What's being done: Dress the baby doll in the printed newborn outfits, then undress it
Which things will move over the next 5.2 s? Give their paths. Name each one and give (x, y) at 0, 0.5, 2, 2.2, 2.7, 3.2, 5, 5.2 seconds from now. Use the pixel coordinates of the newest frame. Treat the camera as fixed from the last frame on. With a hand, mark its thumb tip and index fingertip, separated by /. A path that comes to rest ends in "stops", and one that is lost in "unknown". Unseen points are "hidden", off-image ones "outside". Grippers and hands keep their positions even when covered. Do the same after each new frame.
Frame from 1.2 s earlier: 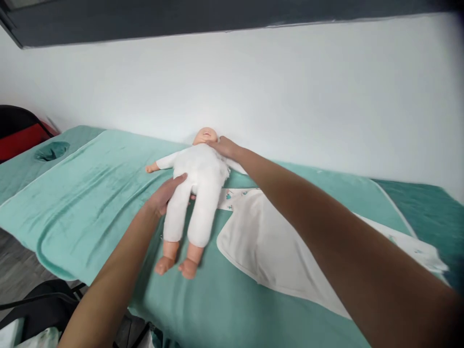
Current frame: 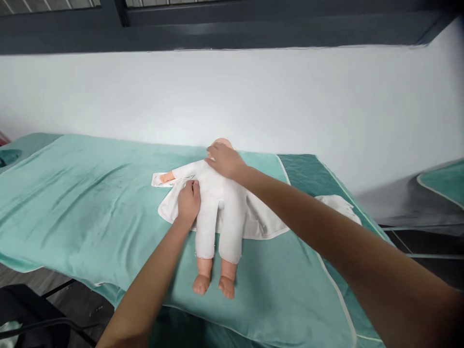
baby doll with white cloth body: (220, 189) (218, 192) (242, 202) (242, 202) (242, 199) (242, 195) (233, 196) (234, 196)
white printed baby shirt: (254, 218) (191, 214) (205, 207) (205, 207) (206, 206) (207, 205) (218, 186) (221, 193)
left hand: (197, 181)/(199, 186) (192, 184)/(192, 181) (183, 175)/(181, 177) (191, 176)/(188, 178) (196, 177)/(194, 183) (197, 176)/(193, 174) (237, 213)/(240, 215) (207, 198)/(211, 197)
right hand: (208, 158)/(209, 153) (181, 174)/(184, 169) (194, 180)/(201, 175) (195, 178)/(200, 174) (228, 165)/(228, 160) (262, 177)/(261, 172) (248, 185)/(248, 174) (247, 185)/(247, 173)

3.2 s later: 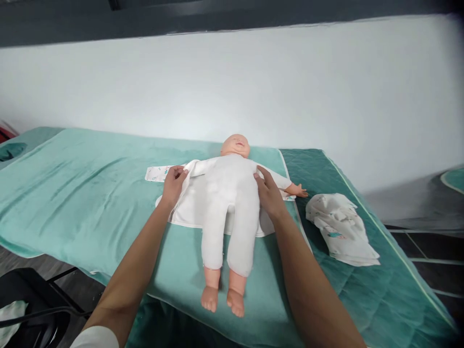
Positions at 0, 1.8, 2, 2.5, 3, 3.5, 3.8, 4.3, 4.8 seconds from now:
baby doll with white cloth body: (233, 191) (221, 192) (221, 192) (220, 192) (212, 188) (215, 188) (215, 189) stops
white printed baby shirt: (194, 201) (204, 181) (205, 188) (200, 188) (202, 196) (209, 194) (215, 199) (207, 186) (248, 206)
left hand: (188, 171)/(185, 169) (222, 210)/(226, 212) (194, 194)/(199, 192) (160, 186)/(151, 176) (209, 164)/(209, 159) (212, 154)/(212, 158) (217, 165)/(216, 170) (207, 219)/(209, 222) (250, 171)/(250, 166)
right hand: (255, 173)/(256, 167) (239, 181)/(242, 169) (238, 181)/(241, 168) (238, 182)/(242, 168) (232, 183)/(236, 167) (234, 183)/(237, 167) (234, 183)/(237, 167) (234, 184)/(237, 169) (278, 172)/(272, 176)

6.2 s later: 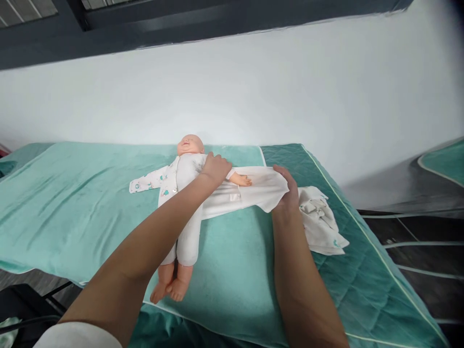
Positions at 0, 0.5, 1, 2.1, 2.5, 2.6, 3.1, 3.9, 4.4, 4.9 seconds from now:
baby doll with white cloth body: (186, 193) (187, 196) (194, 199) stops
white printed baby shirt: (232, 196) (232, 201) (204, 179) (191, 189) (195, 190) (193, 190) (191, 191) (188, 190) (187, 190) (192, 188)
left hand: (219, 171)/(224, 171) (227, 174)/(229, 166) (194, 154)/(200, 153) (163, 231)/(165, 221) (166, 224)/(170, 222) (162, 226)/(165, 225) (153, 229)/(157, 218) (160, 189)/(171, 188) (164, 187)/(174, 184) (162, 182)/(171, 179)
right hand: (274, 166)/(277, 174) (237, 174)/(230, 172) (211, 193)/(208, 184) (214, 220)/(217, 208) (224, 220)/(226, 211) (226, 222)/(228, 213) (227, 228)/(217, 208) (192, 162)/(194, 166) (188, 203)/(186, 181) (212, 220)/(210, 202)

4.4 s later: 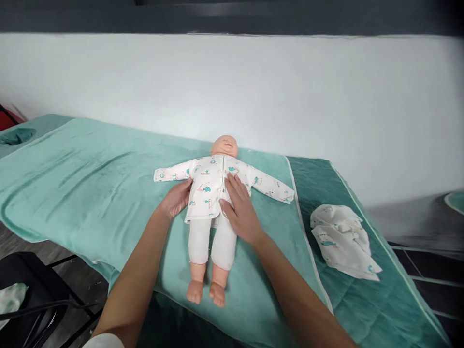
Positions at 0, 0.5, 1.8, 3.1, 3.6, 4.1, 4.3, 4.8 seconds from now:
baby doll with white cloth body: (218, 198) (217, 197) (218, 197) (224, 185) stops
white printed baby shirt: (218, 187) (219, 185) (220, 188) (226, 176) stops
left hand: (193, 179)/(202, 178) (190, 174)/(199, 172) (162, 167)/(169, 163) (209, 163)/(215, 165) (181, 158)/(187, 157) (164, 160)/(167, 157) (165, 162)/(167, 157) (158, 163)/(155, 160)
right hand: (221, 200)/(223, 177) (245, 222)/(246, 203) (296, 184)/(301, 182) (250, 169)/(244, 165) (261, 174)/(261, 169) (291, 183)/(293, 180) (305, 186)/(304, 182) (303, 193)/(324, 185)

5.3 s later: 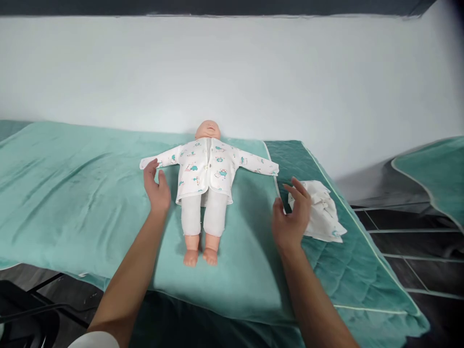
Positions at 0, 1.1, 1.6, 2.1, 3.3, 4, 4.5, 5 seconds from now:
white printed baby shirt: (207, 167) (208, 166) (211, 164) (211, 161) (226, 161) (231, 171) stops
white printed baby pants: (321, 211) (321, 211) (321, 211) (321, 211) (321, 211) (321, 211) (302, 213) (285, 156)
left hand: (162, 170)/(159, 164) (185, 189)/(189, 181) (188, 184)/(187, 177) (187, 182)/(186, 175) (175, 181)/(175, 178) (184, 204)/(192, 199) (219, 276)/(229, 256) (231, 225)/(225, 208)
right hand: (278, 201)/(284, 188) (232, 195)/(228, 185) (228, 189)/(221, 179) (231, 185)/(226, 180) (235, 186)/(234, 175) (286, 217)/(293, 198) (316, 204)/(310, 201) unknown

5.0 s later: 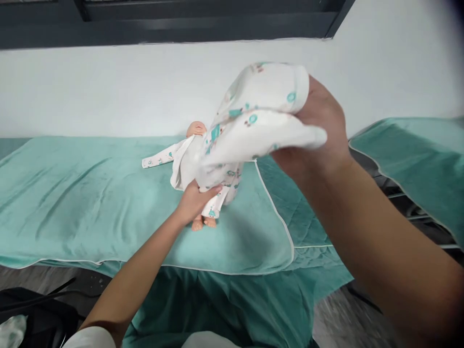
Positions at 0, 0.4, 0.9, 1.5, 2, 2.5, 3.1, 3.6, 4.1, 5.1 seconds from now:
white printed baby pants: (243, 130) (190, 181) (192, 149) (185, 187) (185, 188) (177, 182) (183, 193) (188, 188) (193, 193) (193, 190)
left hand: (220, 187)/(216, 180) (180, 164)/(192, 163) (181, 157)/(158, 121) (197, 155)/(185, 147) (194, 163)/(188, 161) (181, 134)/(186, 140) (180, 145)/(189, 151) (194, 172)/(196, 169) (199, 176)/(206, 175) (200, 165)/(205, 170)
right hand: (269, 80)/(253, 79) (203, 196)/(195, 155) (204, 122)/(206, 123) (193, 149)/(191, 135) (195, 146)/(201, 150) (178, 172)/(185, 176) (184, 181)/(183, 175) (197, 154)/(193, 158) (203, 148)/(193, 153) (211, 156)/(198, 161)

